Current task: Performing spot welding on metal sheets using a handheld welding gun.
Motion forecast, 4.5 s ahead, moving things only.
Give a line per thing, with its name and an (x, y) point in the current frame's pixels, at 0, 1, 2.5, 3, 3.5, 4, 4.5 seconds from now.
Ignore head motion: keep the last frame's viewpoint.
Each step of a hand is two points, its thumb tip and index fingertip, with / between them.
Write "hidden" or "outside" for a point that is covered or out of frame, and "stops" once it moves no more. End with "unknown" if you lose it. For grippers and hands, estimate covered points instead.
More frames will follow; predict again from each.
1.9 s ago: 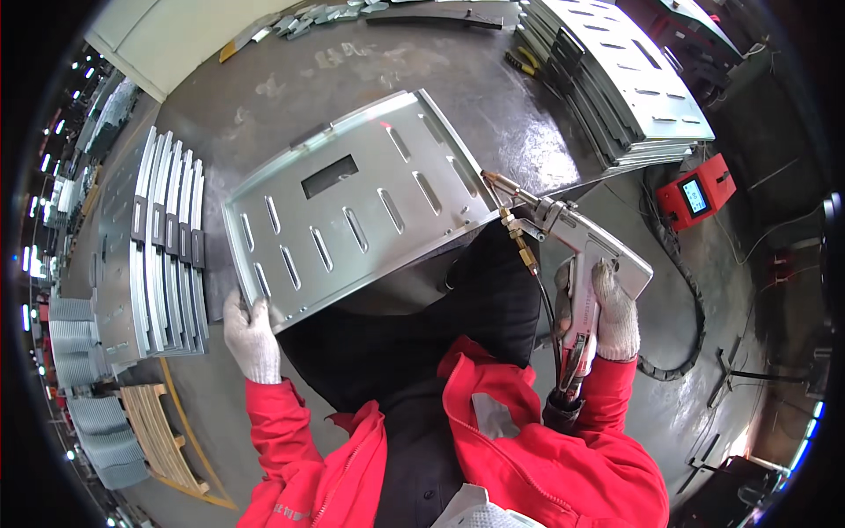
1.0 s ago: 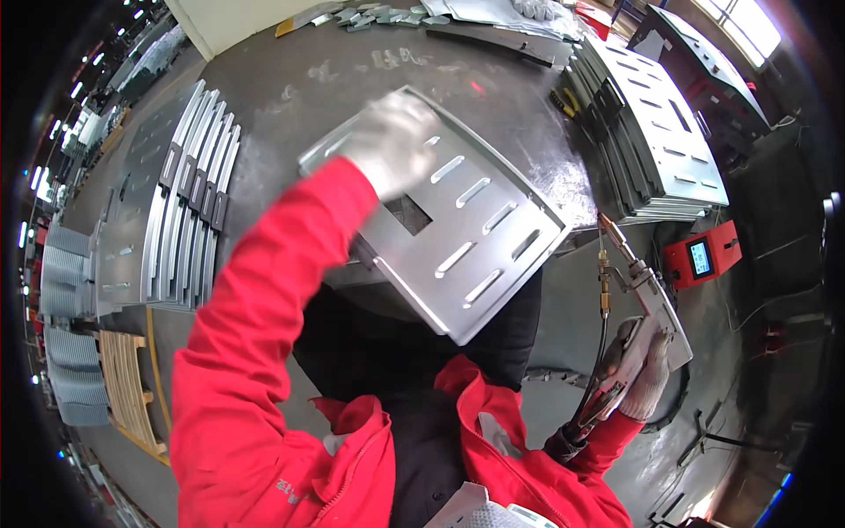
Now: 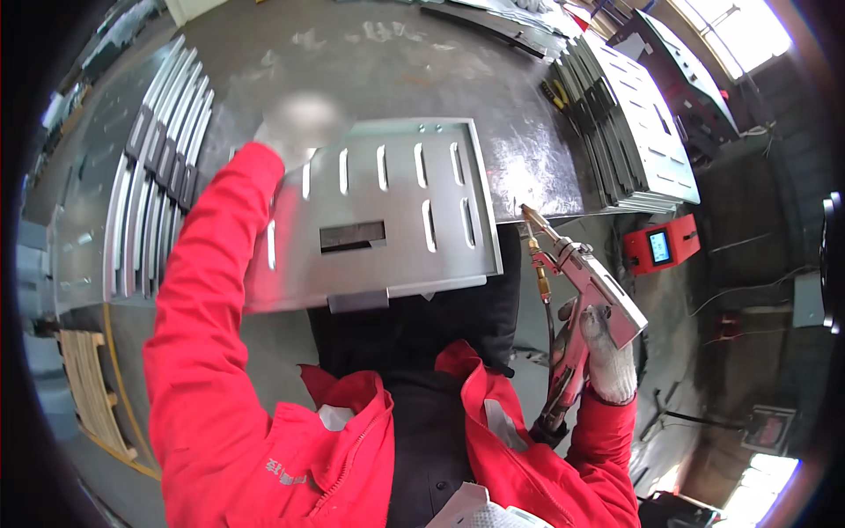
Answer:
louvered sheet metal panel: (363, 209) (369, 192) stops
handheld welding gun: (594, 288) (553, 186) (555, 181) (549, 173) (527, 174) (415, 197) (416, 196)
left hand: (329, 130)/(325, 127) (428, 193)/(468, 153) (425, 193)/(464, 157) (427, 192)/(467, 156) (430, 172)/(458, 136) (427, 174)/(447, 145) (428, 172)/(450, 144)
right hand: (592, 313)/(579, 305) (551, 206)/(546, 193) (547, 211)/(544, 200) (551, 203)/(546, 185) (481, 169)/(473, 155) (424, 230)/(451, 216) (422, 226)/(453, 216)

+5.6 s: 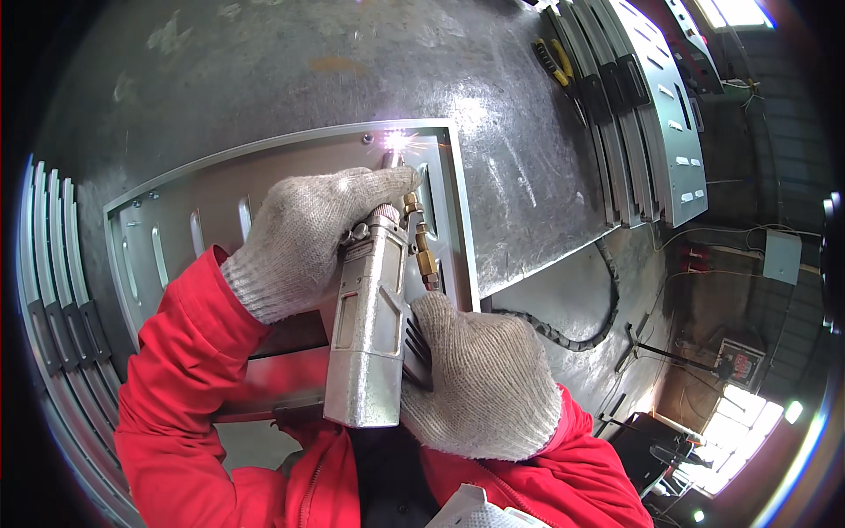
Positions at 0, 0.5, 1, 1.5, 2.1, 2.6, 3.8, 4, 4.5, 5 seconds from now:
handheld welding gun: (368, 304) (570, 275) (545, 237) (544, 237) (544, 237) (542, 241) (404, 319) stops
left hand: (379, 234)/(408, 182) (397, 256)/(440, 206) (382, 252)/(424, 215) (383, 253)/(421, 216) (381, 248)/(418, 213) (381, 250)/(417, 218) (380, 240)/(389, 204) (384, 238)/(394, 200) stops
right hand: (392, 363)/(429, 334) (506, 355)/(505, 296) (529, 318)/(533, 260) (527, 318)/(537, 258) (534, 308)/(528, 246) (527, 317)/(522, 245) (419, 367)/(447, 319) (416, 367)/(449, 318) (415, 376)/(436, 311) (414, 370)/(446, 319)

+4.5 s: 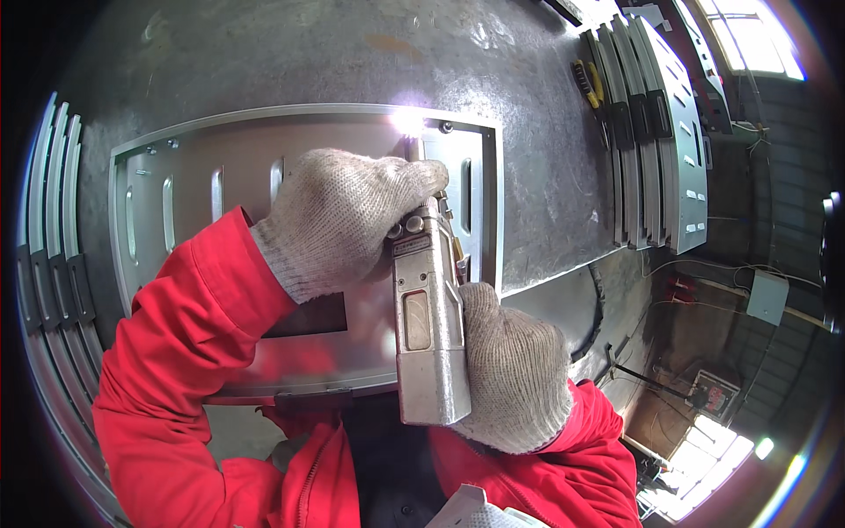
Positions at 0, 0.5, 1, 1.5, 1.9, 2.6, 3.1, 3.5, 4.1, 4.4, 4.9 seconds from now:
louvered sheet metal panel: (310, 238) (310, 238) (310, 238) (310, 236) (347, 207) (407, 241) stops
handheld welding gun: (428, 304) (431, 306) (441, 323) (609, 345) (617, 367) (525, 236) (517, 214) (513, 210) (510, 210) (508, 213) (531, 231)
left hand: (415, 224)/(437, 185) (417, 225)/(441, 188) (412, 229)/(438, 204) (244, 149)/(250, 110) (157, 241)/(150, 233) (349, 235)/(378, 186) (342, 235)/(362, 191) (337, 228)/(356, 185) (338, 227)/(357, 186) (338, 229)/(356, 189) (340, 232)/(361, 184)
right hand: (430, 369)/(463, 305) (428, 363)/(468, 314) (434, 375)/(475, 324) (565, 399)/(573, 357) (590, 405)/(583, 374) (510, 285)/(507, 228) (525, 262)/(508, 214) (522, 255)/(503, 205) (515, 258)/(502, 201) (520, 266)/(499, 207) (533, 290)/(503, 225)

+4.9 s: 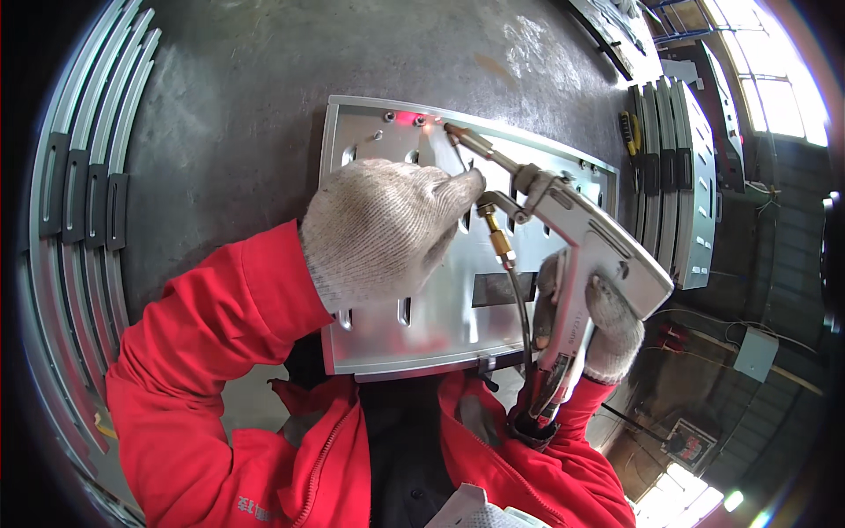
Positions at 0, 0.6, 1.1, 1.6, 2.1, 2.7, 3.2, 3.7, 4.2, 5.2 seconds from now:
handheld welding gun: (597, 240) (478, 299) (477, 295) (473, 290) (471, 289) (532, 312) (570, 234) (565, 225) stops
left hand: (435, 215)/(474, 178) (433, 229)/(450, 181) (441, 227)/(448, 184) (439, 219)/(444, 182) (439, 216)/(445, 184) (461, 217)/(464, 202) (441, 217)/(450, 202) (429, 211)/(447, 191) (429, 210)/(448, 187) (428, 212)/(442, 199)
right hand: (590, 287)/(567, 235) (465, 354)/(484, 294) (456, 356)/(478, 291) (461, 340)/(477, 292) (450, 353)/(480, 296) (492, 365)/(508, 305) (500, 305)/(512, 254) (511, 299)/(520, 256) (519, 292)/(529, 255) (532, 290)/(538, 264)

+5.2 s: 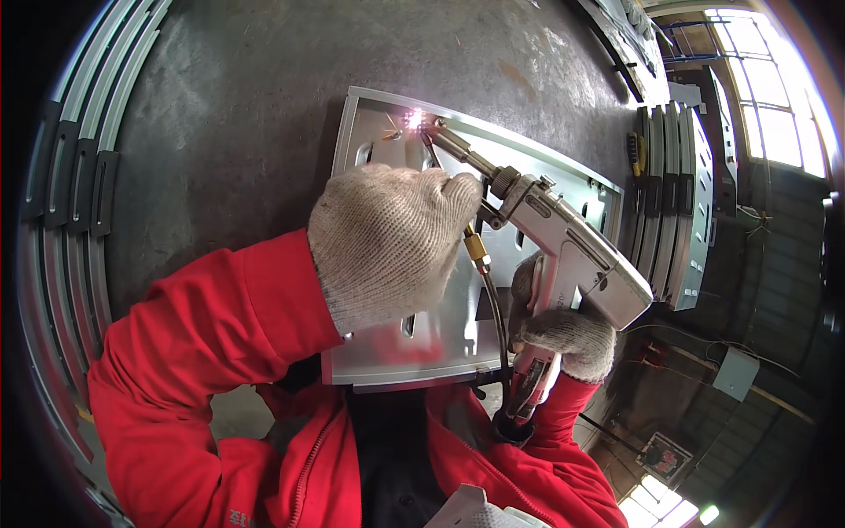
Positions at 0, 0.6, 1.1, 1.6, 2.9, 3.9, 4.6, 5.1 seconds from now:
louvered sheet metal panel: (479, 248) (479, 248) (479, 248) (479, 248) (479, 248) (488, 227) (489, 275) (529, 243)
handheld welding gun: (576, 247) (505, 328) (502, 323) (498, 319) (522, 338) (625, 443) (627, 442) (644, 408)
left hand: (440, 221)/(458, 210) (516, 352)/(564, 315) (505, 368)/(558, 309) (492, 361)/(541, 308) (496, 360)/(552, 325) (275, 281)/(334, 281) (466, 395)/(446, 390) (520, 97)/(495, 80)
right hand: (532, 304)/(540, 280) (485, 359)/(493, 316) (477, 357)/(491, 309) (472, 366)/(490, 305) (490, 365)/(502, 315) (597, 454)/(606, 430) (601, 445)/(602, 421) (639, 403)/(627, 376)

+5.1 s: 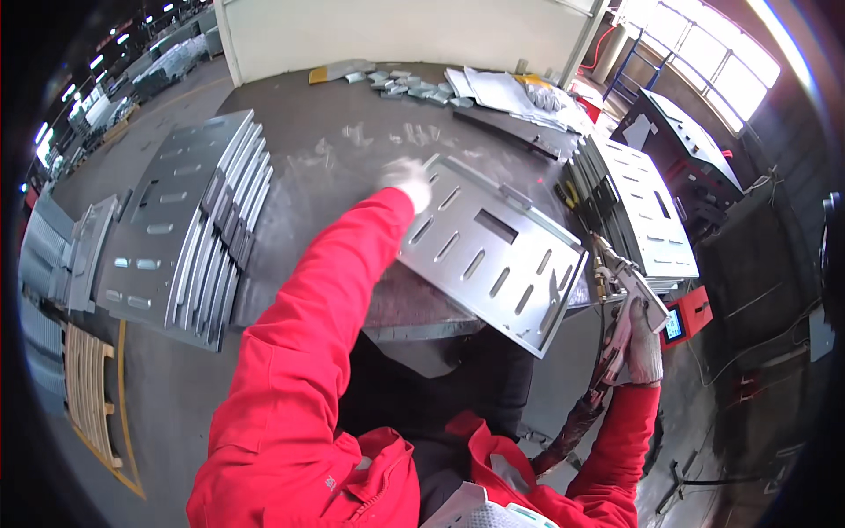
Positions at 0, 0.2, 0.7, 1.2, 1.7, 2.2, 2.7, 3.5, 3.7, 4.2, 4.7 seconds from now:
louvered sheet metal panel: (486, 253) (478, 258) (440, 263) (427, 252) (431, 260) (440, 264) (435, 264) stops
handheld welding gun: (634, 290) (630, 272) (568, 192) (565, 193) stops
small metal corner plate: hidden hidden hidden (452, 105) (432, 148) (379, 229) (372, 208) stops
left hand: (425, 179)/(418, 180) (395, 195)/(388, 195) (355, 210)/(355, 208) (364, 206)/(363, 202) (364, 204)/(365, 201) (362, 199)/(366, 200) (361, 215)/(368, 199) (355, 221)/(364, 201) stops
right hand: (637, 298)/(623, 299) (630, 273)/(617, 276) (581, 178)/(573, 200) (450, 108)/(451, 102) (431, 145)/(426, 137) (391, 234)/(396, 221) (420, 274)/(436, 247) (419, 308)/(445, 276) stops

